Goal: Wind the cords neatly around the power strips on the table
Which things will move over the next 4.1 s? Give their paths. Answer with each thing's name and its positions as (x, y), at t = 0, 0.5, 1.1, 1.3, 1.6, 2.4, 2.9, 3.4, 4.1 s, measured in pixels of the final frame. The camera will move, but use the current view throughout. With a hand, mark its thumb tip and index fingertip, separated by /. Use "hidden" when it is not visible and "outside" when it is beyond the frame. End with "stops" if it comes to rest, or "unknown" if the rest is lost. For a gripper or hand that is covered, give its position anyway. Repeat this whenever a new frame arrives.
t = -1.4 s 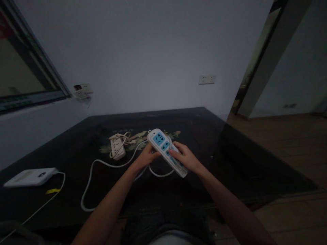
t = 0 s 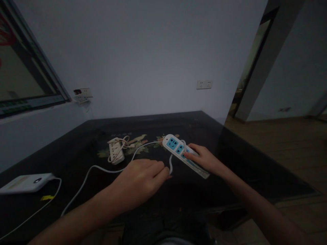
white power strip with blue sockets and attached cord: (184, 154) (167, 177) (165, 185) (165, 183) (167, 175) (193, 136) (190, 147) (175, 169) (167, 185)
left hand: (170, 176)/(165, 183) (171, 169)/(170, 169) (165, 167)/(166, 169) (167, 157)/(170, 158) (163, 156)/(165, 155) (162, 153)/(165, 159) (170, 167)/(167, 170) (174, 166)/(169, 165) (169, 176)/(165, 171)
right hand: (183, 153)/(184, 153) (169, 184)/(172, 171) (168, 197)/(170, 177) (169, 198)/(171, 173) (171, 197)/(175, 170) (195, 140)/(196, 134) (189, 148)/(193, 145) (174, 174)/(178, 165) (171, 195)/(173, 177)

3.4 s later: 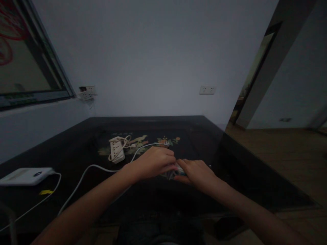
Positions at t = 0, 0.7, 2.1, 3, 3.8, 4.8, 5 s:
white power strip with blue sockets and attached cord: (176, 171) (169, 187) (176, 154) (191, 152) (176, 171) (164, 189) (162, 194)
left hand: (176, 168)/(171, 167) (171, 178)/(168, 173) (168, 160)/(167, 168) (163, 171)/(162, 171) (168, 171)/(169, 170) (166, 180)/(164, 176) (163, 178)/(163, 177)
right hand: (175, 176)/(180, 168) (172, 197)/(174, 179) (178, 165)/(179, 145) (192, 153)/(194, 143) (172, 176)/(172, 160) (167, 205)/(169, 178) (167, 212)/(165, 181)

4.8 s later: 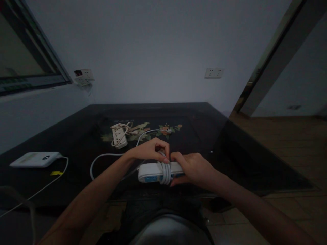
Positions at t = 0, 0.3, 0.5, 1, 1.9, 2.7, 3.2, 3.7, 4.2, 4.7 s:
white power strip with blue sockets and attached cord: (167, 172) (165, 176) (164, 169) (168, 156) (165, 150) (174, 156) (177, 160) (188, 151) (198, 146) (190, 149)
left hand: (169, 164)/(166, 160) (166, 162)/(165, 161) (165, 154)/(165, 155) unknown
right hand: (170, 186)/(171, 162) (169, 192)/(168, 165) (168, 183)/(165, 154) (169, 167)/(173, 142) (175, 172)/(175, 151) (184, 163)/(179, 162) (188, 168)/(180, 165) (198, 159)/(190, 159) (204, 155)/(200, 153) (197, 156)/(195, 154)

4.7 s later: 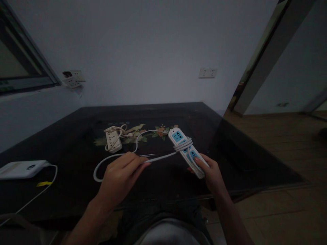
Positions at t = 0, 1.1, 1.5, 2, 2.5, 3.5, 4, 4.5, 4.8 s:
white power strip with blue sockets and attached cord: (186, 150) (164, 177) (162, 183) (162, 181) (166, 181) (165, 184) (158, 180) (168, 160) (165, 156)
left hand: (147, 165)/(148, 164) (165, 158)/(164, 158) (163, 163)/(161, 163) (146, 159)/(158, 163) (149, 167)/(164, 167) (161, 162)/(162, 166) (159, 150)/(159, 154) (163, 173)/(163, 155) (164, 175)/(163, 151)
right hand: (194, 158)/(191, 155) (176, 181)/(171, 170) (177, 189)/(170, 174) (180, 188)/(174, 174) (182, 188)/(176, 174) (182, 190)/(175, 175) (174, 188)/(168, 173) (185, 171)/(174, 161) (178, 165)/(172, 155)

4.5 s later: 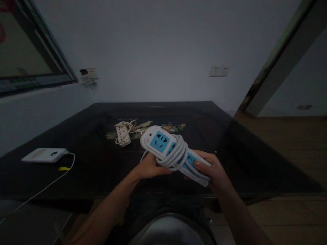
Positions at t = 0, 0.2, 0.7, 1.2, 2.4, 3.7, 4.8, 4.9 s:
white power strip with blue sockets and attached cord: (177, 155) (174, 151) (173, 151) (170, 152) (209, 146) (178, 172) (178, 161) (180, 152)
left hand: (171, 167)/(172, 151) (173, 168)/(171, 146) (168, 160)/(171, 149) (166, 155)/(169, 150) (167, 167)/(169, 170) (187, 148)/(181, 147) unknown
right hand: (194, 166)/(183, 156) (187, 160)/(181, 150) (183, 162)/(178, 152) (177, 162)/(176, 155) (218, 156)/(211, 156) (191, 178)/(187, 173) (193, 171)/(188, 157) (194, 164)/(191, 151)

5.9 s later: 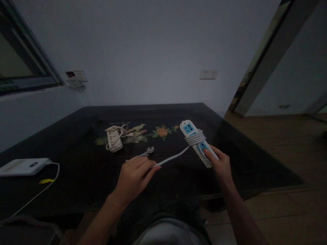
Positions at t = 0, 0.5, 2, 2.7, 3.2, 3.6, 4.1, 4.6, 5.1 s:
white power strip with blue sockets and attached cord: (198, 142) (177, 157) (173, 147) (207, 125) (180, 143) (165, 160) (157, 174) (158, 165) (161, 151)
left hand: (158, 167)/(156, 168) (167, 161)/(158, 160) unknown
right hand: (204, 149)/(204, 145) (185, 161)/(183, 155) (186, 159)/(185, 145) (210, 137)/(213, 131) (188, 149)/(187, 143) (178, 163)/(174, 152) (173, 176)/(169, 162) (176, 173)/(174, 156) (178, 161)/(179, 138)

